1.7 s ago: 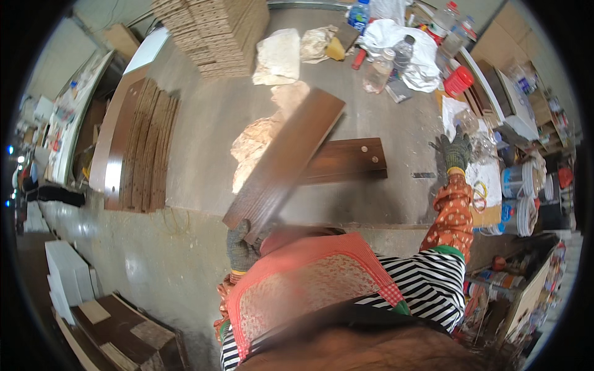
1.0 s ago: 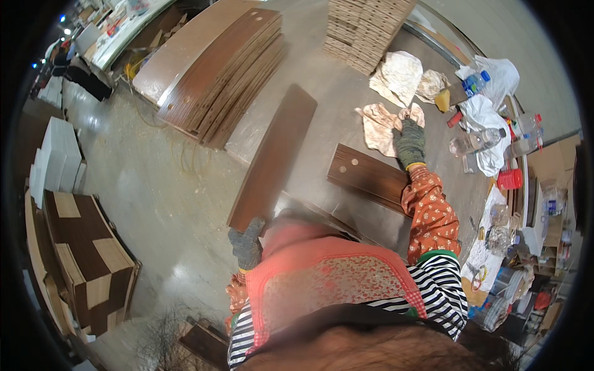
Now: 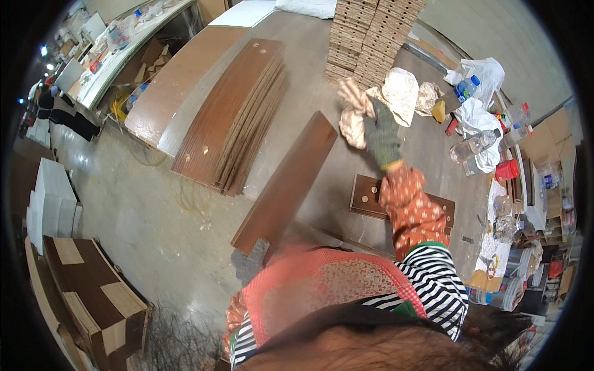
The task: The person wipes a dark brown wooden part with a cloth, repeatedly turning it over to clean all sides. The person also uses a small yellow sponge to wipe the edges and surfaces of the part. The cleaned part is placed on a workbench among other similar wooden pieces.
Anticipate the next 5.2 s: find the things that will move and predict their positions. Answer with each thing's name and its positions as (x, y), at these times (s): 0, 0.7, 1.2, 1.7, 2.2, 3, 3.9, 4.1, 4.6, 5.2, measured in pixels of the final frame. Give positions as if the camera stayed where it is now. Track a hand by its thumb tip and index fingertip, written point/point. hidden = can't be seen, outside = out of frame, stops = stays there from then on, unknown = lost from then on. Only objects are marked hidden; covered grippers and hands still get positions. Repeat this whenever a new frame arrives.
dark brown wooden plank: (287, 184) (330, 137) (408, 91) (240, 99) (202, 82) stops
stained peach cloth: (355, 114) (404, 129) (406, 137) stops
flat metal scraper blade: (468, 240) (468, 240) (468, 240) (468, 240) (468, 240) (468, 240) (456, 269) (454, 272) (453, 278) (463, 290)
left hand: (260, 238)/(258, 232) (274, 203)/(272, 182) (275, 189)/(282, 175) (234, 216)/(230, 202) (237, 211)/(238, 198) (422, 247)/(438, 241) (441, 252)/(450, 255) (439, 260)/(447, 260) (439, 261)/(450, 252) (423, 244)/(429, 233)
right hand: (356, 115)/(356, 103) (409, 134)/(424, 112) (401, 118)/(400, 105) (265, 90)/(245, 69) (269, 140)/(260, 111) (459, 237)/(460, 229) (439, 266)/(441, 265) (439, 269)/(439, 268) (430, 280)/(442, 271) (445, 293)/(441, 290)

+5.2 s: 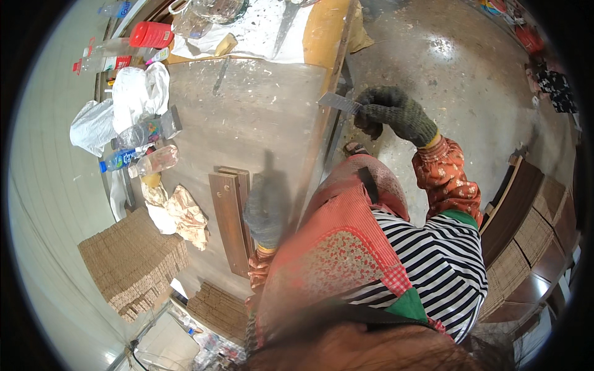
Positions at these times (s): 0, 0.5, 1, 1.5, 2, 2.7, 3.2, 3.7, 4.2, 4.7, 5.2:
stained peach cloth: (188, 216) (181, 207) (216, 186) (249, 218) (259, 212) (204, 175) (211, 120) (349, 112) (303, 114) (302, 284) (263, 262)
flat metal scraper blade: (341, 103) (315, 125) (203, 230) hidden hidden (307, 122) (344, 67) outside (312, 31) (228, 100) (222, 113)
left hand: (274, 189)/(261, 175) (190, 215)/(170, 217) (217, 214)/(205, 202) (253, 241)/(243, 211) (234, 225)/(248, 208) (185, 172)/(169, 159) (218, 141)/(205, 115) (377, 115)/(381, 86) (304, 97)/(314, 77) (298, 282)/(293, 286) (264, 251)/(240, 251)
right hand: (359, 112)/(356, 116) (330, 133)/(328, 138) (233, 235)/(223, 223) (273, 237)/(271, 223) (287, 249)/(281, 240) (324, 130)/(325, 134) (364, 74)/(361, 79) (395, 15)/(389, 15) (335, 35)/(332, 34) (252, 101)/(223, 95) (178, 102)/(156, 109)

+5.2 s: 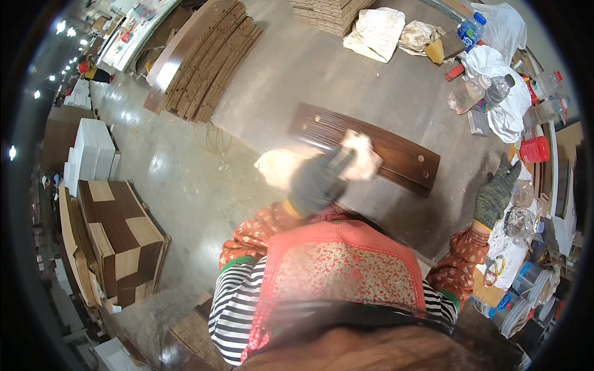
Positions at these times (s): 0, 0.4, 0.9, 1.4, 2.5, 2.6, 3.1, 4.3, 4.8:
small stack of dark brown wooden planks: (369, 147) (369, 147) (369, 147) (369, 147) (356, 136) (357, 142) (365, 156) (333, 172) (331, 171)
stained peach cloth: (320, 160) (257, 124) (281, 111) (352, 144) (319, 169) (233, 136) (297, 9) (408, 55) (428, 86)
flat metal scraper blade: (465, 188) (462, 182) (457, 172) stops
left hand: (342, 176)/(356, 153) (253, 133)/(248, 118) (274, 123)/(268, 106) (395, 168)/(402, 141) (323, 175)/(321, 161) (241, 147)/(234, 140) (299, 34)/(281, 3) (400, 59)/(407, 52) (416, 79)/(429, 77)
right hand: (494, 169)/(503, 152) (496, 169)/(498, 155) (483, 192)/(501, 183) (398, 154)/(405, 139) (392, 180)/(404, 140) (393, 192)/(406, 148) (396, 202)/(410, 165) (370, 202)/(373, 176) (370, 198)/(372, 182)

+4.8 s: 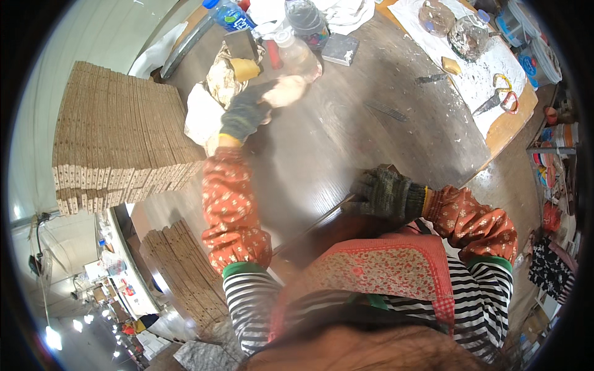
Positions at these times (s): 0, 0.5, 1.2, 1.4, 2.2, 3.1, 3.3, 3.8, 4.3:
small stack of dark brown wooden planks: (327, 232) (327, 234) (365, 194) (365, 192) (338, 209) (342, 210) (342, 208) (330, 199) (343, 185)
stained peach cloth: (281, 93) (273, 138) (269, 309) (213, 254) (297, 316) (207, 207) (242, 252) (257, 262) (267, 227)
left hand: (269, 106)/(272, 87) (262, 154)/(268, 132) (247, 302)/(247, 294) (200, 259)/(194, 248) (287, 322)/(284, 312) (214, 210)/(207, 197) (254, 257)/(247, 249) (263, 266)/(244, 263) (275, 220)/(260, 209)
right hand: (369, 209)/(355, 202) (369, 211)/(360, 199) (422, 197)/(405, 164) (423, 194)/(406, 162) (390, 189)/(360, 169) (399, 195)/(370, 166) (399, 196)/(370, 166) (386, 187)/(350, 161) (392, 184)/(373, 141)

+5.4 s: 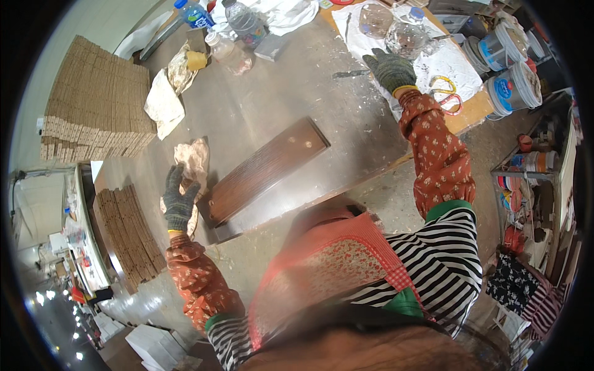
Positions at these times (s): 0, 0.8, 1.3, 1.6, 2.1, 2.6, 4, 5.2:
small stack of dark brown wooden planks: (266, 170) (269, 168) (274, 187) (271, 192) (271, 192) (266, 193) (267, 192) (263, 198)
stained peach cloth: (190, 176) (174, 177) stops
small yellow sponge: hidden (371, 57) (337, 136) (329, 132) (314, 159) (330, 177) (239, 222) (316, 183)
left hand: (193, 184)/(179, 166) (264, 196)/(245, 152) (268, 208)/(256, 168) (266, 213)/(256, 174) (263, 214)/(252, 174) (264, 214)/(253, 175) (216, 208)/(222, 197) (198, 181)/(189, 163)
right hand: (367, 59)/(372, 51) (365, 61)/(369, 42) (334, 141)/(328, 119) (327, 143)/(319, 121) (322, 168)/(311, 154) (336, 191)/(325, 174) (239, 237)/(232, 227) (325, 199)/(309, 184)

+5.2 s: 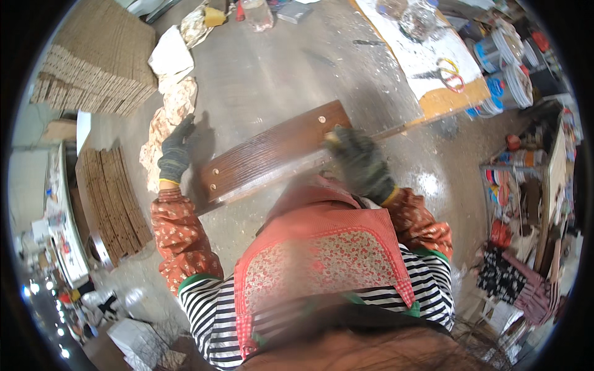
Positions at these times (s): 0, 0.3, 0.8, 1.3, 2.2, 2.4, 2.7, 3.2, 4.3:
stained peach cloth: (169, 125) (169, 125) (169, 125) (169, 125) (169, 125) (169, 125) (169, 125) (169, 125) (154, 158)
small yellow sponge: (331, 139) (373, 110) (280, 125) (219, 199) (343, 95) (353, 95) (359, 114) (370, 115) hidden
left hand: (199, 136)/(191, 116) (276, 169)/(269, 146) (302, 161)/(304, 152) (306, 161)/(308, 154) (292, 175)/(294, 161) (305, 171)/(308, 156) (327, 171)/(327, 145) (326, 169)/(334, 149) (168, 138)/(162, 135)
right hand: (341, 154)/(327, 136) (376, 119)/(369, 98) (289, 132)/(275, 128) (230, 204)/(225, 197) (348, 113)/(336, 99) (357, 106)/(348, 90) (358, 125)/(348, 105) (378, 127)/(367, 109) (308, 165)/(296, 118)

